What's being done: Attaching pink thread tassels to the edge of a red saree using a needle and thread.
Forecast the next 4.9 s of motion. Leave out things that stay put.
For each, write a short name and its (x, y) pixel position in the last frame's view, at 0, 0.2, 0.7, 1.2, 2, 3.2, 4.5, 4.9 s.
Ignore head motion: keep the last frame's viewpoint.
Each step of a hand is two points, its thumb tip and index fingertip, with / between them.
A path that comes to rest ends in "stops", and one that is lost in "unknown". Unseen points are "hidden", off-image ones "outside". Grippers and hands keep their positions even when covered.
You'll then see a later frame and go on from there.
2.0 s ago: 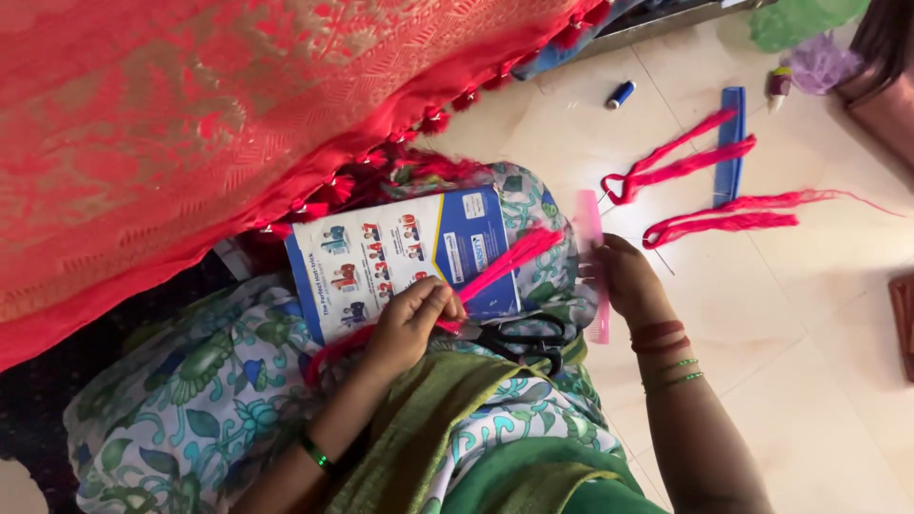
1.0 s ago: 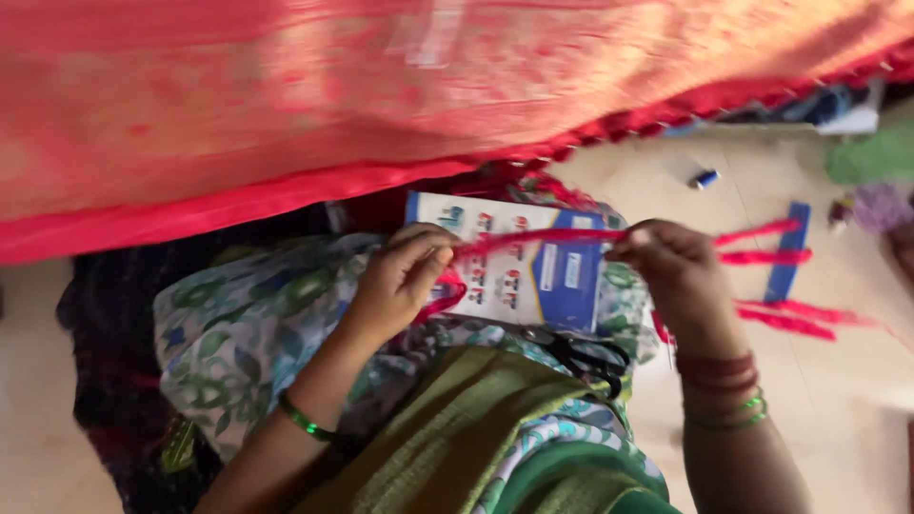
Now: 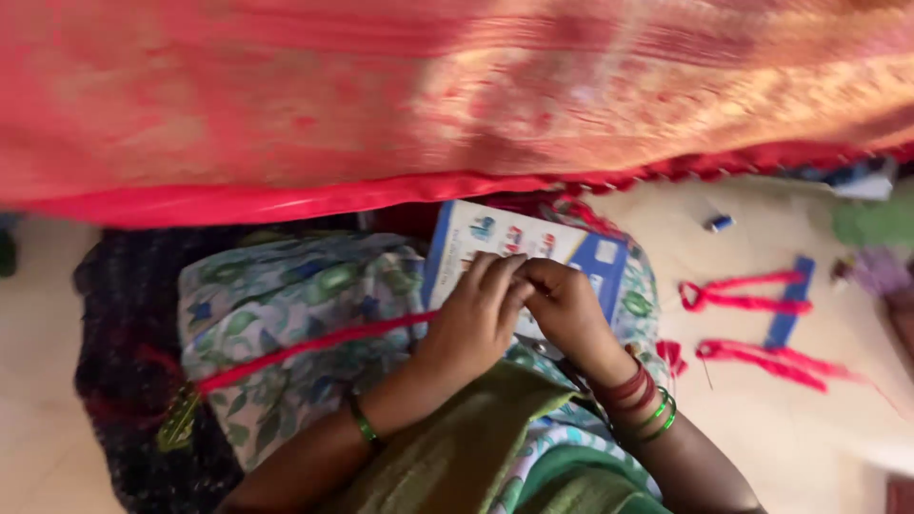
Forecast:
pink thread bundle: (328, 340) (342, 349) (353, 346) (339, 359) (295, 371) (266, 381) (388, 377) (393, 373)
black-handled scissors: (570, 376) (570, 376) (570, 376) (589, 393) (564, 347) (556, 336) (572, 360) (572, 360)
long sewing needle: hidden hidden hidden hidden hidden hidden (697, 424) (679, 390)
left hand: (525, 302)/(519, 266) (534, 312)/(532, 301) (527, 294)/(525, 295) (516, 253)/(508, 249) (504, 233)/(503, 238) (467, 214)/(476, 215) (508, 262)/(504, 259) (514, 269)/(510, 268)
right hand: (518, 291)/(511, 282) (545, 311)/(539, 313) (589, 317)/(583, 306) (638, 454)/(639, 425) (586, 408)/(576, 397) (564, 390)/(565, 377) (709, 419)/(725, 428) (681, 403)/(684, 406)

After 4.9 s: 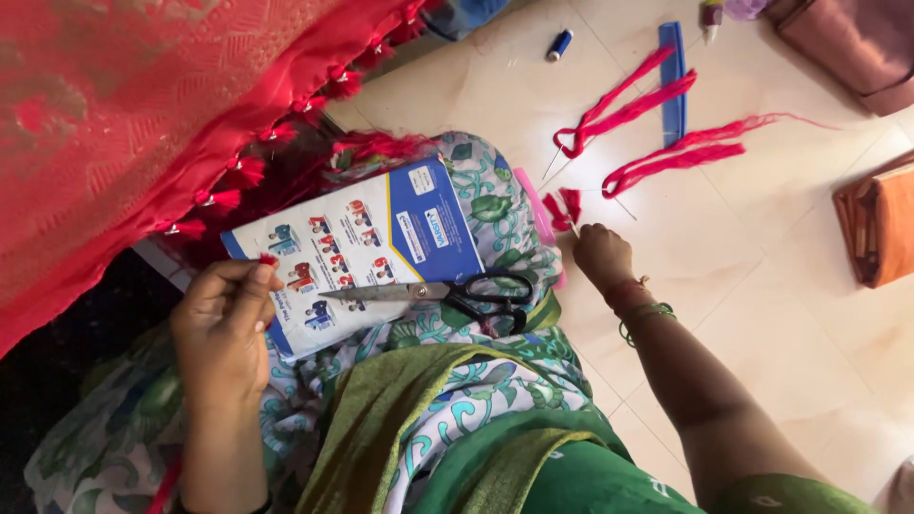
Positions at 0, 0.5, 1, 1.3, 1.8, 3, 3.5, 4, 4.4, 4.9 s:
pink thread bundle: (169, 483) (150, 478) (131, 473) (130, 475) (118, 494) outside outside outside outside outside
long sewing needle: (576, 230) hidden hidden hidden hidden (271, 299) (268, 307) (271, 339) (274, 366) (262, 301)
left hand: (264, 270)/(261, 272) (274, 278)/(277, 273) (271, 280)/(279, 276) (280, 301)/(293, 303) (307, 333)/(312, 331) (260, 300)/(267, 288) (260, 302)/(267, 291) (267, 305)/(270, 299) (274, 326)/(280, 324) (286, 317)/(283, 307)
right hand: (582, 241)/(587, 241) (615, 239)/(625, 242) (597, 239)/(610, 241) (458, 220)/(437, 199) (315, 334)/(306, 329) (291, 320)/(285, 307) (284, 324)/(283, 316) (281, 331)/(278, 318) (267, 326)/(240, 323) (258, 284)/(248, 283)

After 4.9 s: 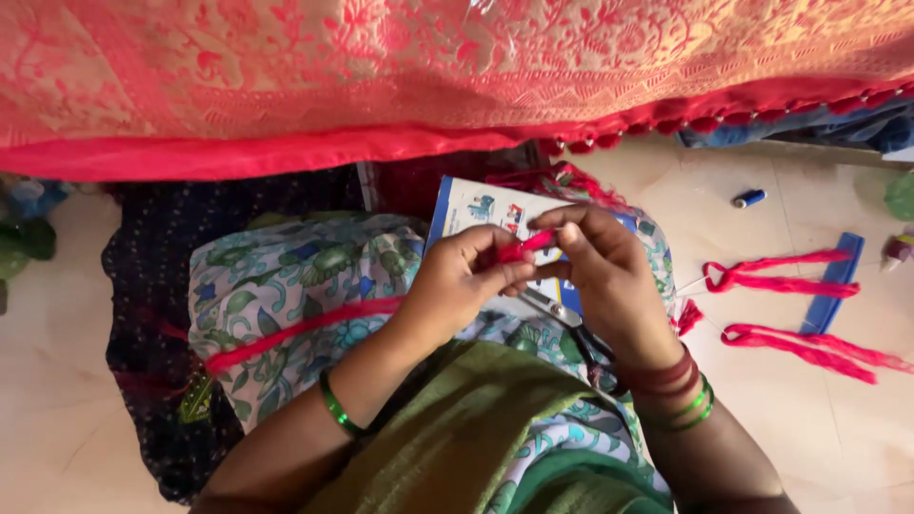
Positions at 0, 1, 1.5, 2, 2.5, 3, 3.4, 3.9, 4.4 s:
pink thread bundle: (321, 321) (357, 327) (605, 261) (568, 253) (535, 309) (532, 271) (487, 276) (337, 231) (462, 257)
long sewing needle: (550, 250) (580, 267) hidden hidden hidden hidden (357, 283) hidden hidden
left hand: (526, 271)/(524, 263) (544, 285)/(544, 272) (543, 308)/(541, 302) (524, 298)/(525, 284) (455, 337)/(448, 333) (447, 276)/(440, 284) (382, 248)/(380, 276) (215, 211)/(223, 228) (469, 268)/(475, 288)
right hand: (562, 236)/(548, 231) (592, 235)/(586, 235) (778, 170)/(782, 173) (683, 228)/(685, 198) (608, 299)/(612, 299) (665, 237)/(671, 217) (562, 283)/(553, 283) (675, 252)/(673, 243) (483, 332)/(458, 318)

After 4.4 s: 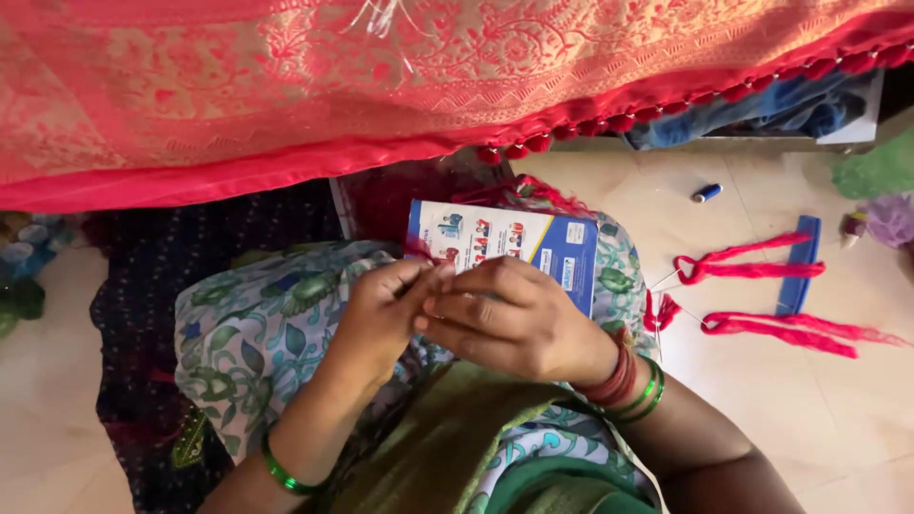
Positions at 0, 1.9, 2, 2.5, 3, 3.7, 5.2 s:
pink thread bundle: (421, 254) hidden outside (813, 392) stops
pink thread bundle: (543, 193) (543, 193) (543, 193) (543, 193) (506, 229) (525, 288) (554, 198)
left hand: (443, 273)/(450, 292) (441, 226)/(444, 225) (432, 221)/(435, 220) (523, 207)/(501, 183) (499, 266)/(488, 258) (530, 269)/(534, 230) (433, 248)/(429, 228)
right hand: (456, 329)/(429, 317) outside/(911, 414) (860, 405)/(852, 399) (657, 237)/(664, 224) (539, 204)/(544, 198) (521, 348)/(518, 326) (621, 218)/(611, 225)

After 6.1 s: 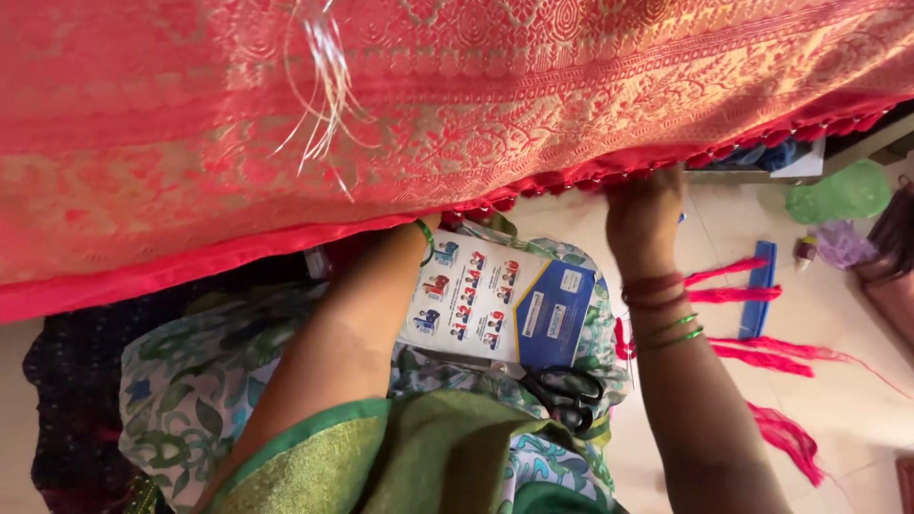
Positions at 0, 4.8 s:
blue and white booklet: (493, 303) (248, 444)
left hand: (470, 197)/(479, 180) (125, 463)/(101, 433)
right hand: (631, 169)/(627, 150) (668, 194)/(660, 203)

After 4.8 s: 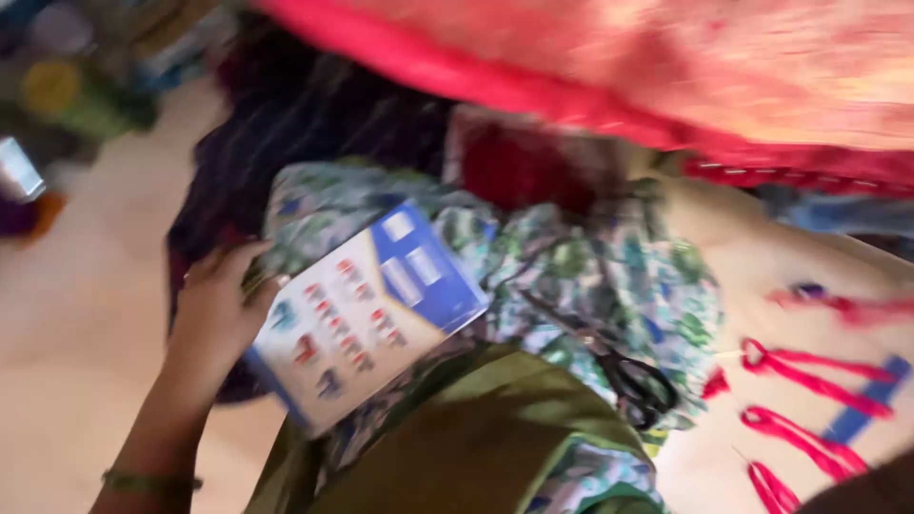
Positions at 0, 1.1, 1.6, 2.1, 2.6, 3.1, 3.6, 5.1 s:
pink thread bundle: (843, 306) (437, 279) (613, 315) (638, 288) (655, 302) (656, 310) (640, 289) outside
left hand: (287, 281)/(277, 247) (200, 296)/(193, 296) (568, 280)/(581, 294) (590, 291)/(582, 291) (594, 271)/(595, 252) (597, 290)/(592, 286) (572, 263)/(566, 259) unknown
right hand: (909, 258)/(891, 264) (712, 222)/(711, 236) (902, 290)/(882, 299) (780, 308)/(796, 300) (753, 354)/(743, 351) (861, 369)/(865, 361) (688, 331)/(686, 325) outside

